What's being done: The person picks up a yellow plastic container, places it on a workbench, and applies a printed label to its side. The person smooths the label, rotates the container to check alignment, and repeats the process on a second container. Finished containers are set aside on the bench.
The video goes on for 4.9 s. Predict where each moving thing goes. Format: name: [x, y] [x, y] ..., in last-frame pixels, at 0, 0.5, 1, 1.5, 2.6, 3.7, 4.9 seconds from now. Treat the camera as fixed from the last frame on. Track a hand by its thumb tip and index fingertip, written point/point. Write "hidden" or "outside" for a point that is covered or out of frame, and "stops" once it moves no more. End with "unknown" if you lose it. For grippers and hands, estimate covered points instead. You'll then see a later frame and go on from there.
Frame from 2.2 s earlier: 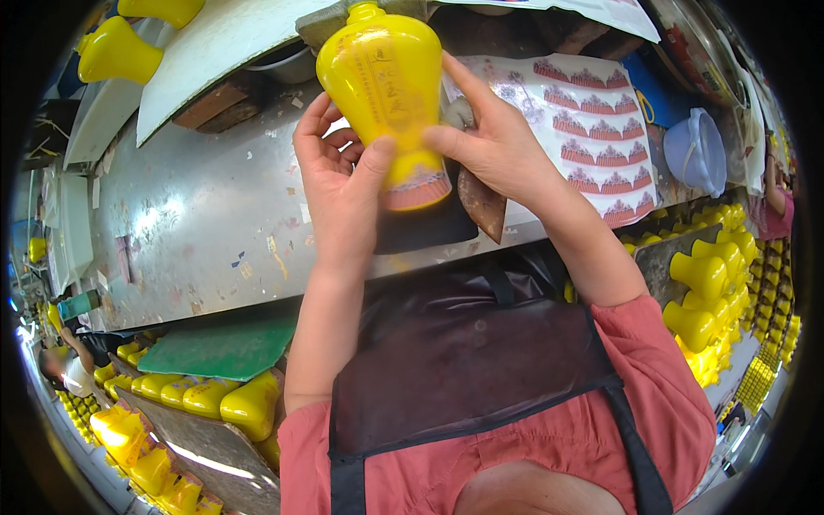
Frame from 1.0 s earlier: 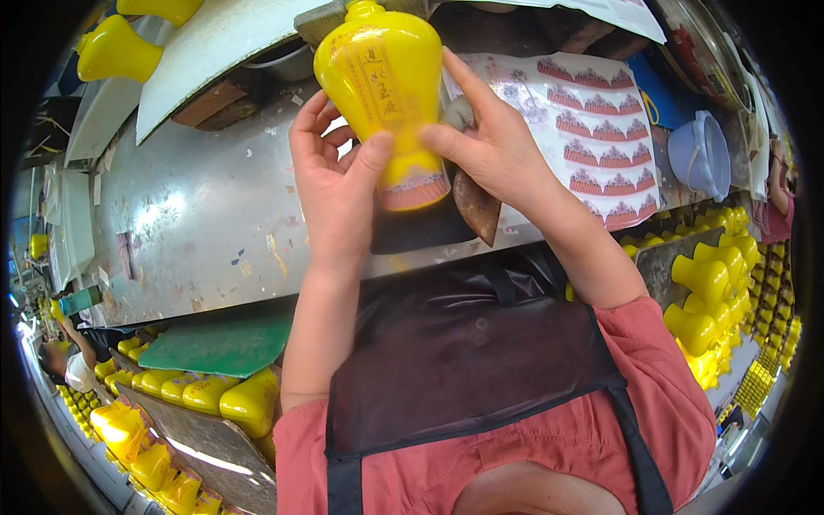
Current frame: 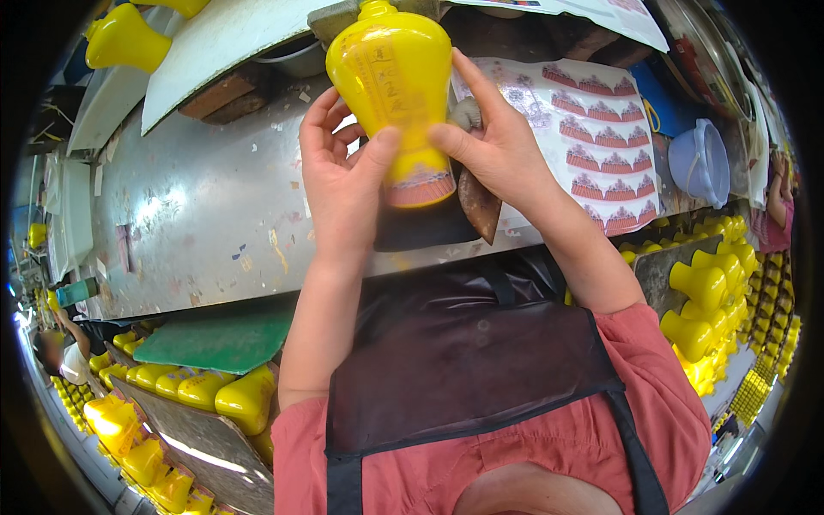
flat brown scraper: [479, 203] [489, 203] [486, 200] [493, 200] [490, 185] [477, 141] [485, 134]
left hand: [394, 130]/[340, 92] [384, 128]/[337, 90] [387, 130]/[338, 86] [377, 126]/[336, 83] [395, 98]/[343, 31] [422, 129]/[330, 63] [413, 127]/[385, 49]
right hand: [432, 133]/[453, 58] [439, 129]/[456, 57] [439, 129]/[455, 54] [444, 122]/[455, 54] [437, 99]/[447, 33] [427, 86]/[399, 38] [410, 67]/[423, 18]

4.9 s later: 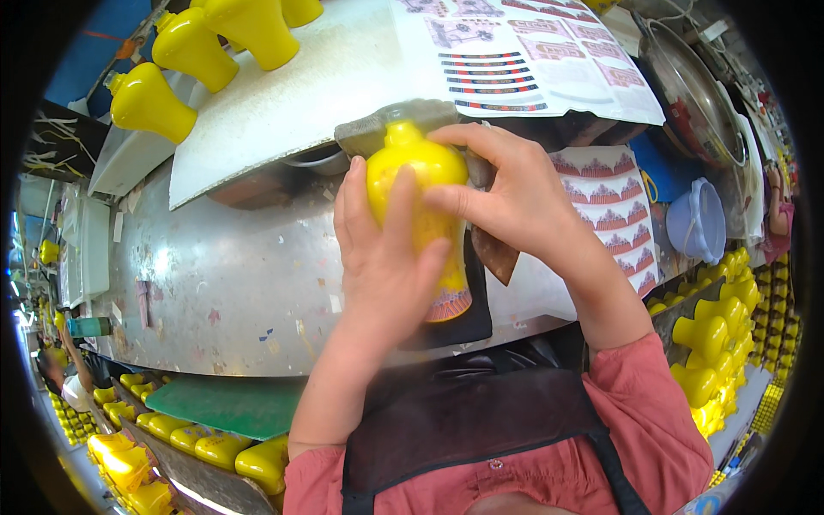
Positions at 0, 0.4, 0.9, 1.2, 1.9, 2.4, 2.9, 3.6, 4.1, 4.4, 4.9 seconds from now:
flat brown scraper: [496, 255] [509, 295] [504, 298] [514, 296] [503, 299] [502, 298] [500, 280] [495, 248] [429, 189] [424, 297] [460, 253]
left hand: [432, 241]/[408, 172] [419, 244]/[357, 173] unknown
right hand: [432, 194]/[442, 136] [450, 248]/[465, 158] [453, 259]/[465, 157] [458, 259]/[464, 156] [449, 258]/[464, 153] [450, 258]/[464, 154] [451, 250]/[463, 156] [440, 192]/[419, 156] [449, 169]/[438, 141] [451, 303]/[445, 308] [472, 254]/[476, 233]

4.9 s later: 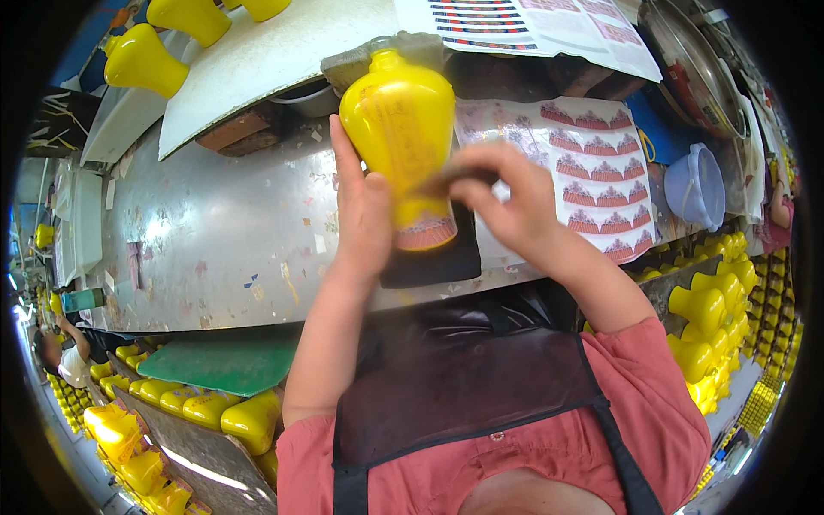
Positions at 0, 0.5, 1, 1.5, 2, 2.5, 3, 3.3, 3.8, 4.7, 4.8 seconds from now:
flat brown scraper: [447, 180] [399, 92] [413, 60] [449, 164] [472, 248] [492, 236] [469, 106] [439, 88] [383, 61] [418, 49] [428, 49]
left hand: [395, 168]/[338, 119] [399, 134]/[336, 85] [372, 80]/[386, 74] [342, 95]/[366, 73] [406, 177]/[344, 129] [399, 180]/[342, 129] [395, 194]/[348, 125] [393, 194]/[352, 130] [394, 92]/[371, 71] [380, 80]/[376, 76] [362, 77]/[374, 73]
right hand: [460, 182]/[463, 159] [419, 70]/[402, 46] [429, 44]/[409, 16] [409, 257]/[396, 248] [428, 195]/[464, 104] [451, 181]/[459, 103] [465, 137]/[476, 111] [435, 195]/[410, 180] [388, 48]/[378, 31] [432, 46]/[423, 19] [445, 70]/[424, 44]

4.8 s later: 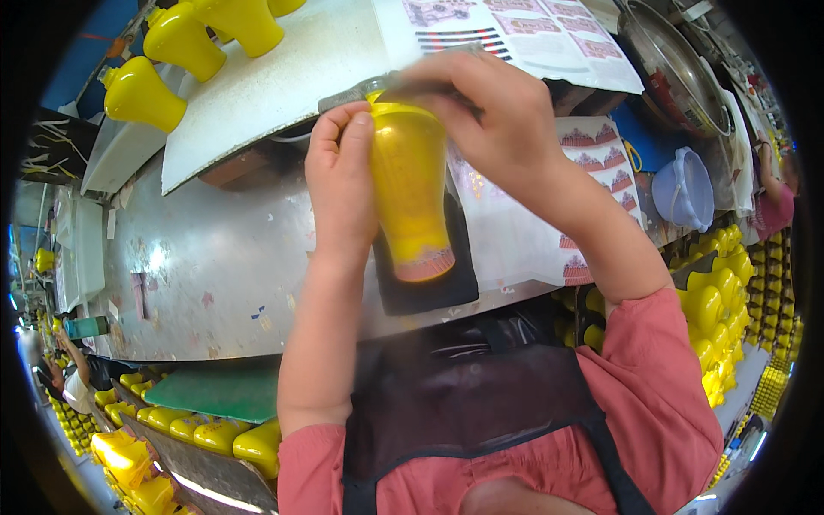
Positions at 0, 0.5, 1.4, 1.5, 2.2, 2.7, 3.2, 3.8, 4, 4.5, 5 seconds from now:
yellow vase-shaped bottle: [408, 183] [403, 184] [404, 179] [405, 178] [392, 169] [393, 184] [399, 182] [404, 190] [397, 194] [405, 185] [415, 213]
flat brown scraper: [418, 90] [430, 258] [405, 106] [397, 98] [409, 112] [418, 122] [513, 133] [519, 163] [505, 145] [461, 163] [500, 245]
thin dark decal strip: [477, 78] [477, 78] [477, 78] [477, 78] [477, 78] [477, 78] [477, 78] [407, 85] [386, 86] [387, 109] [407, 164]
left hand: [358, 117]/[367, 111] [359, 126]/[360, 111] [421, 194]/[336, 137] [420, 193]/[336, 136] [369, 143]/[353, 117] [331, 132]/[355, 113] [330, 129]/[357, 114] [342, 112]/[380, 95] [349, 105]/[375, 125] [364, 110]/[362, 120] [375, 164]/[366, 157]
right hand: [435, 110]/[414, 86] [452, 244]/[445, 240] [407, 90]/[393, 68] [397, 91]/[385, 71] [428, 274]/[405, 269] [435, 119]/[434, 96] [500, 74]/[505, 97] [437, 76]/[440, 83] [406, 61]/[409, 72] [421, 100]/[427, 109] [462, 148]/[463, 145]

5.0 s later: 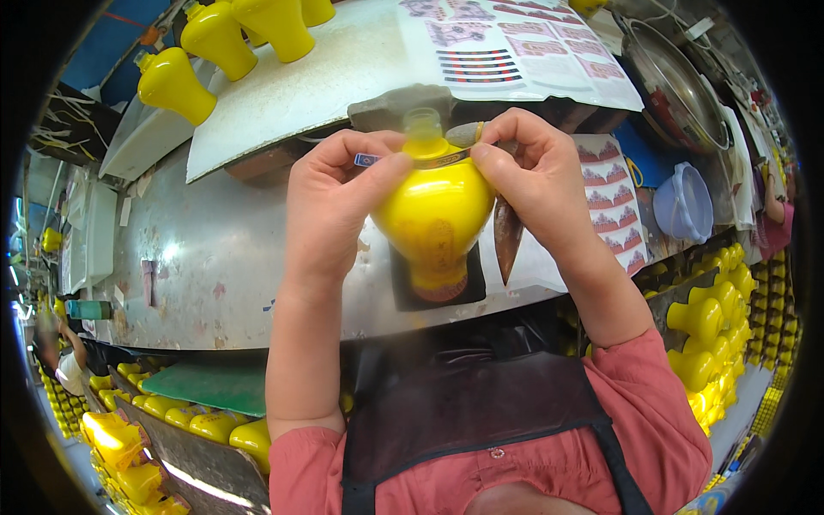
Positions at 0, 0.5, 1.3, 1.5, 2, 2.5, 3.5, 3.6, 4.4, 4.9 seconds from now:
yellow vase-shaped bottle: [433, 206] [432, 220] [440, 236] [439, 241] [437, 248] [437, 255] [441, 251] [442, 249] [447, 262] [449, 251]
flat brown scraper: [507, 238] [509, 252] [542, 266] [528, 267] [530, 275] [528, 284] [530, 278] [529, 276] [529, 295] [516, 283]
thin dark decal strip: [427, 162] [426, 178] [437, 201] [437, 201] [439, 216] [449, 223] [459, 208] [456, 208] [437, 218] [428, 221]
left hand: [400, 160]/[392, 154] [398, 180]/[391, 171] [408, 203]/[402, 190] [409, 204]/[403, 194] [395, 211]/[397, 198] [404, 206]/[414, 193] [417, 242]/[426, 189] [416, 240]/[433, 184] [444, 213]/[419, 174] [426, 216]/[403, 193]
right hand: [476, 151]/[476, 149] [470, 161]/[473, 160] [481, 183]/[458, 137] [460, 201]/[456, 166] [465, 215]/[458, 180] [466, 224]/[455, 193] [469, 210]/[459, 180] [467, 209]/[458, 179] [477, 216]/[478, 203] [484, 194]/[478, 179]

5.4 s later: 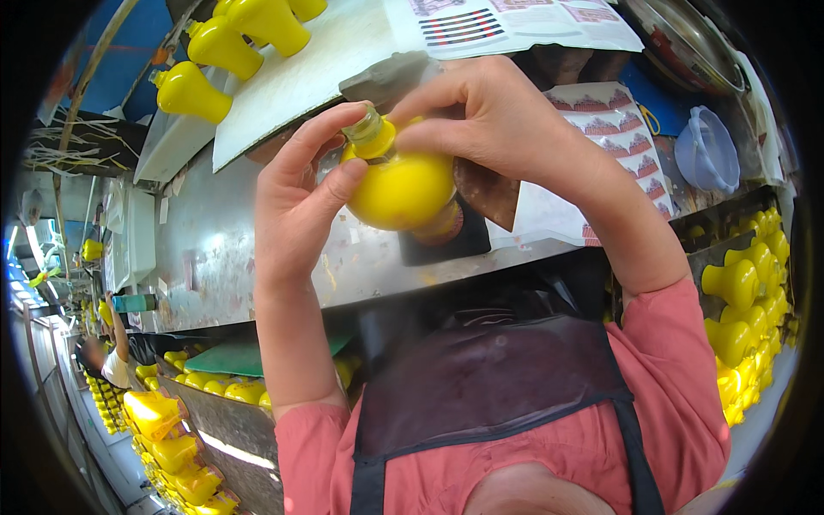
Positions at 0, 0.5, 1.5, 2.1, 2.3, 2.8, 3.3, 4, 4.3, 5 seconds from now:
yellow vase-shaped bottle: [402, 183] [398, 181] [401, 169] [403, 159] [396, 155] [400, 156] [398, 166] [406, 191] [402, 200] [395, 197]
flat brown scraper: [488, 193] [478, 201] [479, 186] [478, 169] [465, 163] [476, 164] [473, 219] hidden hidden [479, 271]
thin dark decal strip: [382, 157] [379, 155] [383, 137] [384, 118] [369, 115] [377, 120] hidden hidden hidden hidden
left hand: [368, 163]/[360, 111] [372, 161]/[363, 110] [373, 140]/[360, 92] [379, 119]/[360, 75] [360, 112]/[352, 68] [364, 116]/[361, 74] [380, 100]/[367, 91] [392, 143]/[373, 128] [385, 158]/[362, 146] [370, 152]/[354, 137]
right hand: [409, 139]/[402, 120] [404, 132]/[405, 116] [404, 120]/[400, 106] [403, 98]/[403, 94] [396, 101]/[408, 98] [399, 105]/[407, 95] [422, 142]/[394, 130] [431, 210]/[421, 186] [430, 216]/[419, 190] [431, 202]/[408, 182]

